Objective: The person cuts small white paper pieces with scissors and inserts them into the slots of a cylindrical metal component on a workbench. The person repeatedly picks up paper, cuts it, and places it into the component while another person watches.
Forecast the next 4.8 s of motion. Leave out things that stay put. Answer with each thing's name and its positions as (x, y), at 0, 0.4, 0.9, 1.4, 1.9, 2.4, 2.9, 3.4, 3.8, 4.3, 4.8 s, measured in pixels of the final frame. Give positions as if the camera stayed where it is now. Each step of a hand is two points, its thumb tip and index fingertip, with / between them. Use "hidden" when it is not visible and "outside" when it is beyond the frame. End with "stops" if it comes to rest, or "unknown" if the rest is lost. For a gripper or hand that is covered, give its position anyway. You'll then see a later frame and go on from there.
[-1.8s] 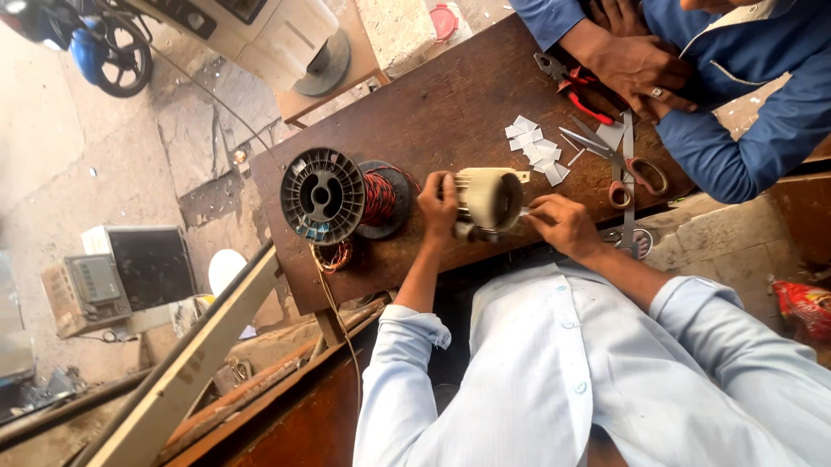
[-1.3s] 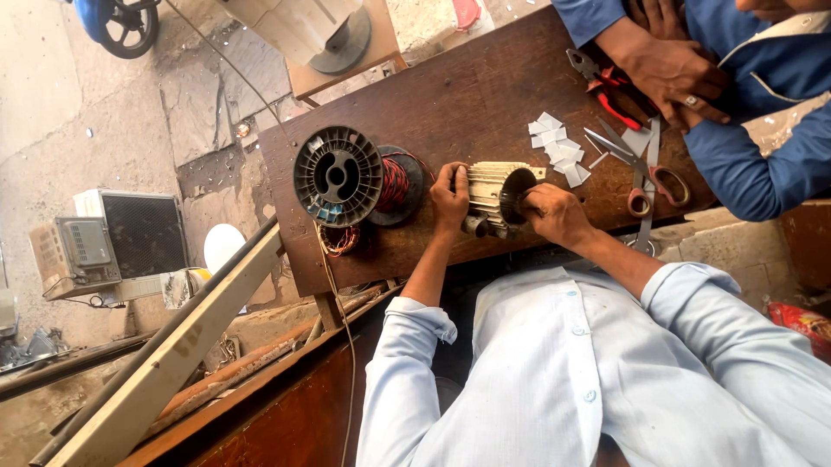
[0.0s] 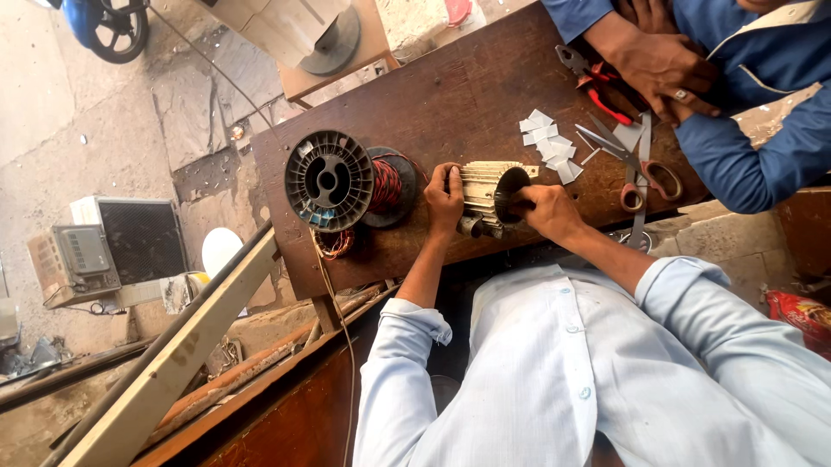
ribbed cylindrical metal motor housing: (495, 195) (505, 200) (503, 197) (525, 200) (525, 200) (504, 195) stops
small white paper piece: hidden (556, 150) (570, 163) (542, 182) (530, 177) (535, 195) hidden hidden hidden hidden hidden
left hand: (454, 168)/(459, 168) (469, 174)/(470, 171) (471, 172)/(471, 168) (520, 178)/(516, 172) (511, 178)/(504, 166) (476, 170)/(475, 163) (466, 168)/(470, 163) (473, 171)/(475, 164) (477, 170)/(478, 171) (475, 169)/(483, 188) (471, 170)/(481, 190)
right hand: (517, 207)/(513, 196) (557, 158)/(563, 145) (584, 166)/(581, 157) (557, 185)/(553, 178) (532, 185)/(538, 178) (539, 203)/(544, 195) (516, 221)/(514, 215) (510, 216)/(513, 211) (518, 215)/(519, 207) stops

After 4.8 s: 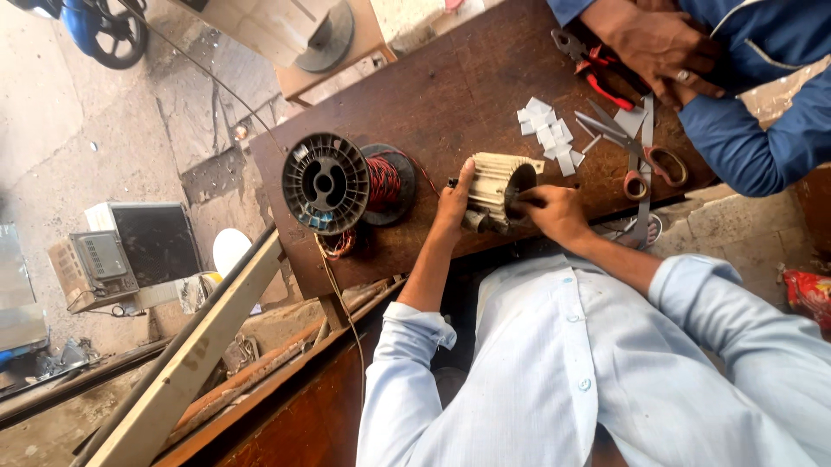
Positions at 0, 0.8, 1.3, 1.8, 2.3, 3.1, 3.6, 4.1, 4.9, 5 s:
ribbed cylindrical metal motor housing: (501, 188) (504, 192) (507, 192) (507, 199) (507, 200) (511, 200) (515, 201) (540, 205) stops
small white paper piece: hidden (561, 164) (561, 164) (561, 164) (561, 164) (561, 164) (563, 175) (550, 214) (560, 193) (561, 190)
left hand: (470, 166)/(483, 185) (477, 166)/(488, 186) (489, 168)/(495, 184) (481, 185)/(486, 198) (471, 188)/(470, 195) (475, 186)/(477, 193) (487, 188)/(471, 180) (543, 198)/(545, 191) (539, 197)/(542, 181) (547, 193)/(550, 180)
right hand: (521, 206)/(523, 197) (562, 165)/(574, 158) (560, 168)/(570, 157) (554, 175)/(560, 172) (554, 180)/(552, 168) (553, 178)/(557, 172) (557, 183)/(565, 182) (571, 206)/(570, 193) (642, 179)/(652, 148) (640, 182)/(652, 151)

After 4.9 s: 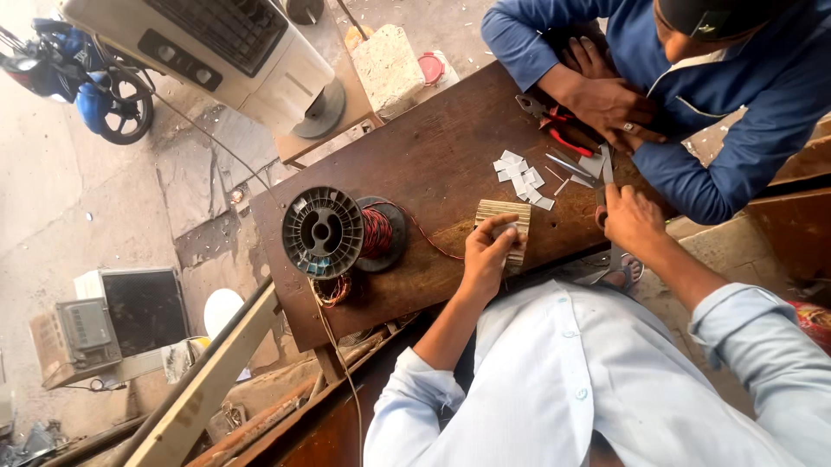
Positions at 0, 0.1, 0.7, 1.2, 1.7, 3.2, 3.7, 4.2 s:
scissors with reddish-brown handles: (596, 183) (598, 188) (567, 240) (566, 239) (582, 210) (569, 181) stops
small white paper piece: (532, 224) (533, 222) (539, 205) (545, 203) (550, 204) (581, 243) (577, 239) (568, 244)
left hand: (514, 230)/(516, 216) (521, 227)/(523, 215) (534, 208)/(534, 199) (537, 207)/(537, 197) (542, 216)/(541, 205) (569, 252)/(575, 246) (572, 239)/(565, 239) (560, 240)/(561, 235)
right hand: (607, 216)/(613, 189) (606, 219)/(614, 191) (553, 289)/(557, 226) (562, 291)/(559, 226) (579, 244)/(582, 213) (587, 250)/(578, 244) (574, 250)/(575, 244) (569, 245)/(569, 237)

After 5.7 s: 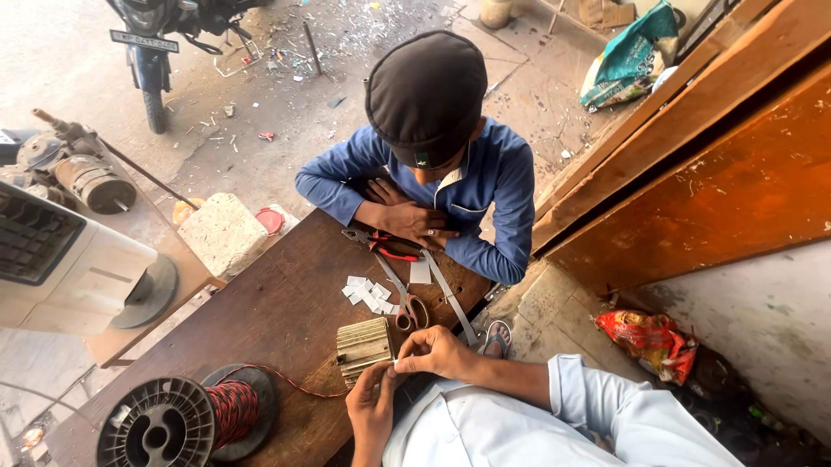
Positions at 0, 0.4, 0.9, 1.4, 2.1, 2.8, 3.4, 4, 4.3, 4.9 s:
ribbed cylindrical metal motor housing: (365, 349) (365, 349) (356, 344) (337, 351) (334, 353) (336, 348) (334, 352) (360, 341) (369, 330) (407, 318)
small white paper piece: (395, 363) (392, 364) (415, 332) hidden hidden hidden hidden hidden hidden hidden
left hand: (391, 374)/(391, 366) (390, 369)/(392, 364) (384, 349)/(346, 334) (338, 355)/(317, 344) (345, 353)/(320, 341) (349, 350)/(324, 338) (347, 351)/(322, 339) (390, 342)/(358, 331) (374, 356)/(325, 345) (419, 349)/(396, 315)
right hand: (399, 370)/(400, 364) (400, 371)/(403, 365) (414, 339)/(419, 329) (371, 346)/(365, 344) (363, 343)/(364, 344) (365, 336)/(361, 340) (364, 338)/(361, 337) (391, 313)/(376, 312) (402, 302)/(386, 298) (418, 315)/(421, 300)

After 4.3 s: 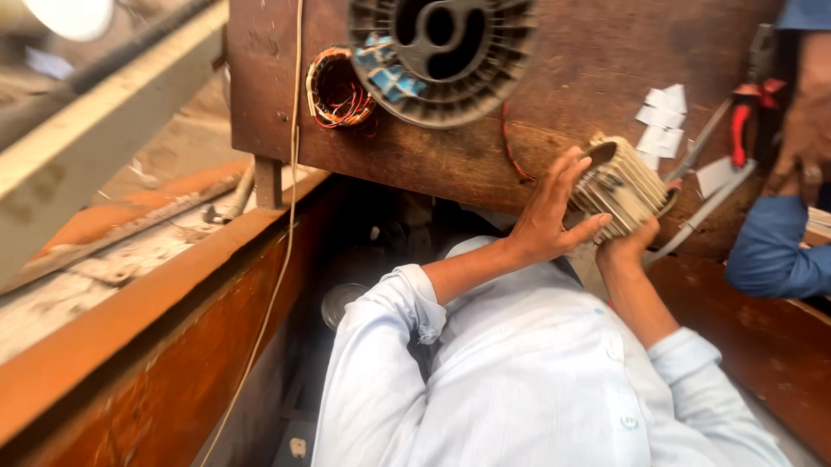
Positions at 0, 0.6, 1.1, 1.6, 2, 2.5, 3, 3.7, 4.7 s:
ribbed cylindrical metal motor housing: (618, 189) (645, 218) (638, 223) (634, 223) (638, 221) (566, 206) (550, 192) (540, 199) (546, 196)
left hand: (605, 221)/(584, 156) (627, 257)/(625, 195) (617, 264)/(618, 194) (613, 268)/(615, 190) (612, 265)/(614, 190) (559, 234)/(551, 183) (535, 156)/(545, 173) (546, 191)/(560, 176) (555, 181)/(568, 179)
right hand: (646, 192)/(628, 166) (642, 220)/(657, 210) (628, 221)/(643, 214) (625, 235)/(654, 218) (665, 247)/(640, 220) (588, 213)/(582, 200) (575, 196)/(576, 183) (566, 209)/(571, 202) (567, 201)/(567, 188)

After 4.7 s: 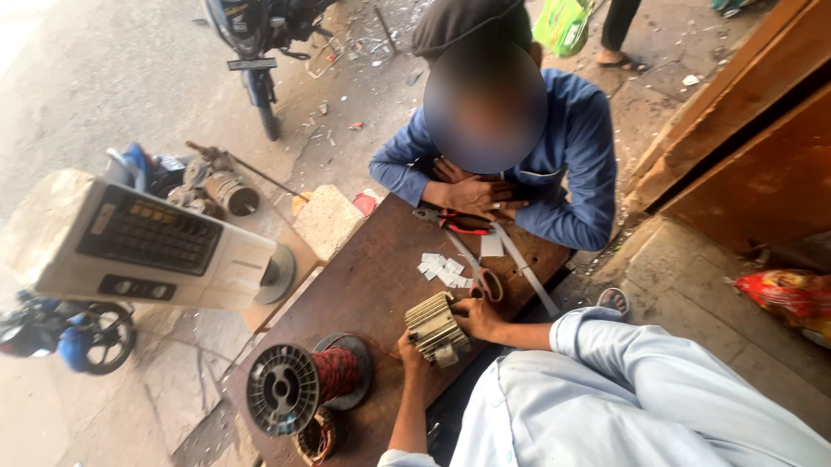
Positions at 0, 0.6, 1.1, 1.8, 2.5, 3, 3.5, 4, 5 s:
ribbed cylindrical metal motor housing: (436, 328) (436, 326) (439, 328) (440, 330) (443, 334) (435, 312) (418, 319) (421, 321) (431, 315)
left hand: (425, 321)/(427, 314) (426, 321)/(430, 315) (426, 324)/(428, 314) (424, 322)/(429, 318) (426, 315)/(431, 309) (417, 318)/(420, 312) (377, 328)/(402, 313) (379, 333)/(404, 319) (412, 314)/(422, 320)
right hand: (447, 318)/(448, 309) (449, 320)/(453, 316) (449, 314)/(450, 308) (453, 316)/(450, 307) (455, 317)/(450, 304) (480, 300)/(478, 297) (489, 302)/(487, 299) (489, 307)/(487, 305) (453, 319)/(454, 314)

